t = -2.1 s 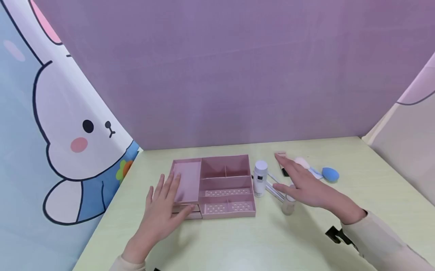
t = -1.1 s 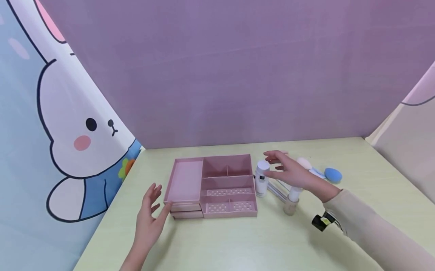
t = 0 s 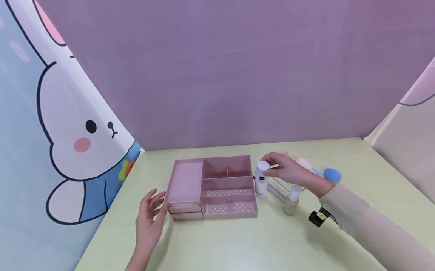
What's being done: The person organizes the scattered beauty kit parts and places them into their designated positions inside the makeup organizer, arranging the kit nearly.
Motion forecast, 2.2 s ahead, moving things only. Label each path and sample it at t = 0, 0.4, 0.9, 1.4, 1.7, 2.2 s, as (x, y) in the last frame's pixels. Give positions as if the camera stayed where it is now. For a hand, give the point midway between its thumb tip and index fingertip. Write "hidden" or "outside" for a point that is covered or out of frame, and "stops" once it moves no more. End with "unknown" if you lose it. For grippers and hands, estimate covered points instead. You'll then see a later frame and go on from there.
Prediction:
white bottle with black label: (262, 178) (262, 176) (262, 171) (261, 166) (261, 162) (257, 156)
right hand: (261, 168) (262, 165) (262, 159) (262, 152) (261, 149) (258, 142)

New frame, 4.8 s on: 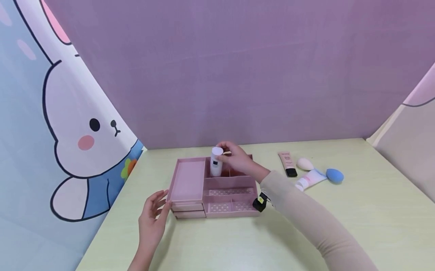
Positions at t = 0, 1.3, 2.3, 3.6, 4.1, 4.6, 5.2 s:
right hand: (215, 153) (208, 160) (216, 152) (254, 164) (271, 171) (285, 181) (293, 189)

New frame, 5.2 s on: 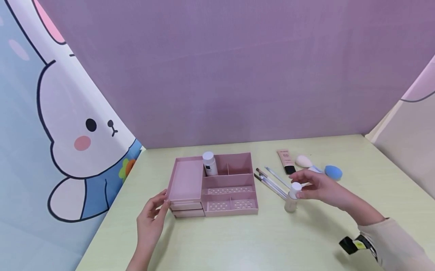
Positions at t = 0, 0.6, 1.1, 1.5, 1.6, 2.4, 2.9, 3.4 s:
small beige bottle with white cap: (293, 197) (293, 197) (293, 197) (290, 197) (289, 196) (272, 185) (260, 181) (249, 175)
right hand: (292, 187) (295, 189) (295, 189) (292, 187) (290, 185) (272, 175) (260, 170) (249, 165)

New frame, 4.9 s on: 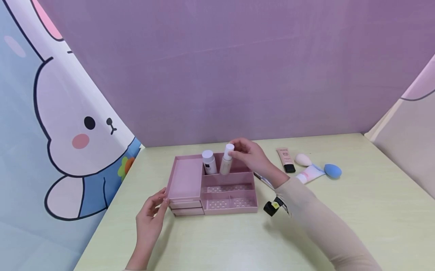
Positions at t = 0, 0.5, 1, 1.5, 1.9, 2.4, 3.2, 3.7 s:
right hand: (228, 149) (224, 146) (221, 153) (220, 158) (220, 159) (219, 161) (220, 162) (222, 156)

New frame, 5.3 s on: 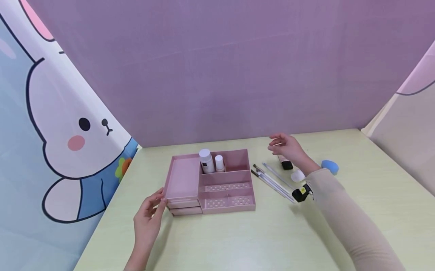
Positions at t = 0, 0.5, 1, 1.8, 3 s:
pink BB cream tube with black cap: (285, 162) (285, 162) (285, 162) (280, 157) (274, 157)
right hand: (268, 143) (280, 148) (285, 154) (281, 158) (277, 163)

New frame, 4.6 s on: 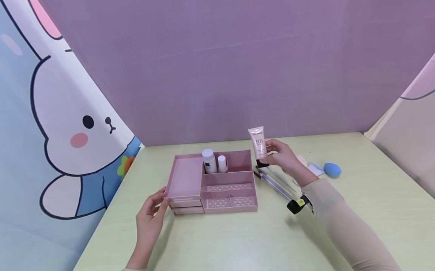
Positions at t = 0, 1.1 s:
pink BB cream tube with black cap: (259, 147) (244, 146)
right hand: (261, 154) (244, 151)

